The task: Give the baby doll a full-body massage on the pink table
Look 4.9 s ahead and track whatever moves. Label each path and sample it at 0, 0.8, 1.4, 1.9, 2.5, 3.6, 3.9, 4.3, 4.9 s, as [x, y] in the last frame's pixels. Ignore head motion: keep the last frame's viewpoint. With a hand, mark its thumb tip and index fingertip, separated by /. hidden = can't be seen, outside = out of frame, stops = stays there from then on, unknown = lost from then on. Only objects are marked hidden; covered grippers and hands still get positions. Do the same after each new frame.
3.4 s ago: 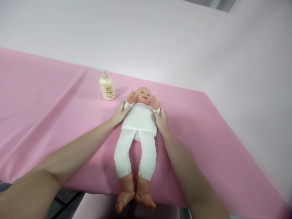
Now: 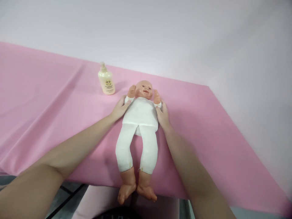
left hand: [131, 99]/[130, 96] [131, 99]/[130, 97] [131, 99]/[131, 97] [131, 100]/[131, 97] [133, 102]/[131, 97] [134, 102]/[132, 97] [131, 99]/[129, 98] [129, 98]/[128, 90] [133, 103]/[129, 90]
right hand: [156, 106]/[157, 99] [156, 106]/[157, 99] [157, 106]/[158, 99] [156, 106]/[158, 99] [155, 106]/[157, 99] [155, 105]/[156, 101] [156, 104]/[157, 100] [160, 102]/[160, 96] [155, 105]/[163, 95]

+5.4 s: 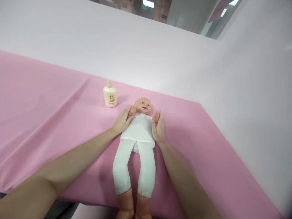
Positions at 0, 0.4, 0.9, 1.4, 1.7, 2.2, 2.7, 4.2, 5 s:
left hand: [132, 116]/[132, 107] [128, 113]/[128, 104] [130, 117]/[128, 103] [133, 124]/[135, 119] [130, 115]/[125, 102] [128, 115]/[129, 108] [133, 122]/[134, 114] [131, 116]/[128, 104] [129, 112]/[126, 102]
right hand: [153, 121]/[158, 110] [156, 120]/[158, 111] [154, 120]/[166, 110] [149, 125]/[149, 119] [156, 119]/[163, 110] [156, 121]/[158, 113] [151, 122]/[157, 114] [153, 120]/[161, 111] [156, 119]/[165, 110]

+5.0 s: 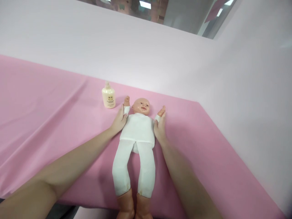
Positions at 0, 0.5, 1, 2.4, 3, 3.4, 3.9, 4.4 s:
left hand: [128, 113]/[125, 103] [128, 115]/[127, 107] [133, 120]/[133, 115] [128, 113]/[126, 104] [130, 113]/[128, 103] stops
right hand: [155, 119]/[164, 110] [154, 120]/[156, 111] [149, 122]/[154, 113] [156, 118]/[159, 112] [155, 121]/[158, 113] unknown

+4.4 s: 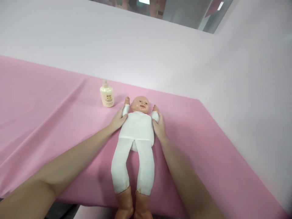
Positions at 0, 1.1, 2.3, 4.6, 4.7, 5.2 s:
left hand: [129, 113]/[128, 102] [130, 113]/[128, 103] [130, 113]/[128, 103] [129, 114]/[126, 106] [129, 114]/[126, 106] [133, 121]/[132, 117]
right hand: [153, 118]/[157, 110] [153, 118]/[156, 110] [152, 118]/[156, 110] [152, 118]/[157, 109] [152, 118]/[158, 109] [148, 121]/[149, 115]

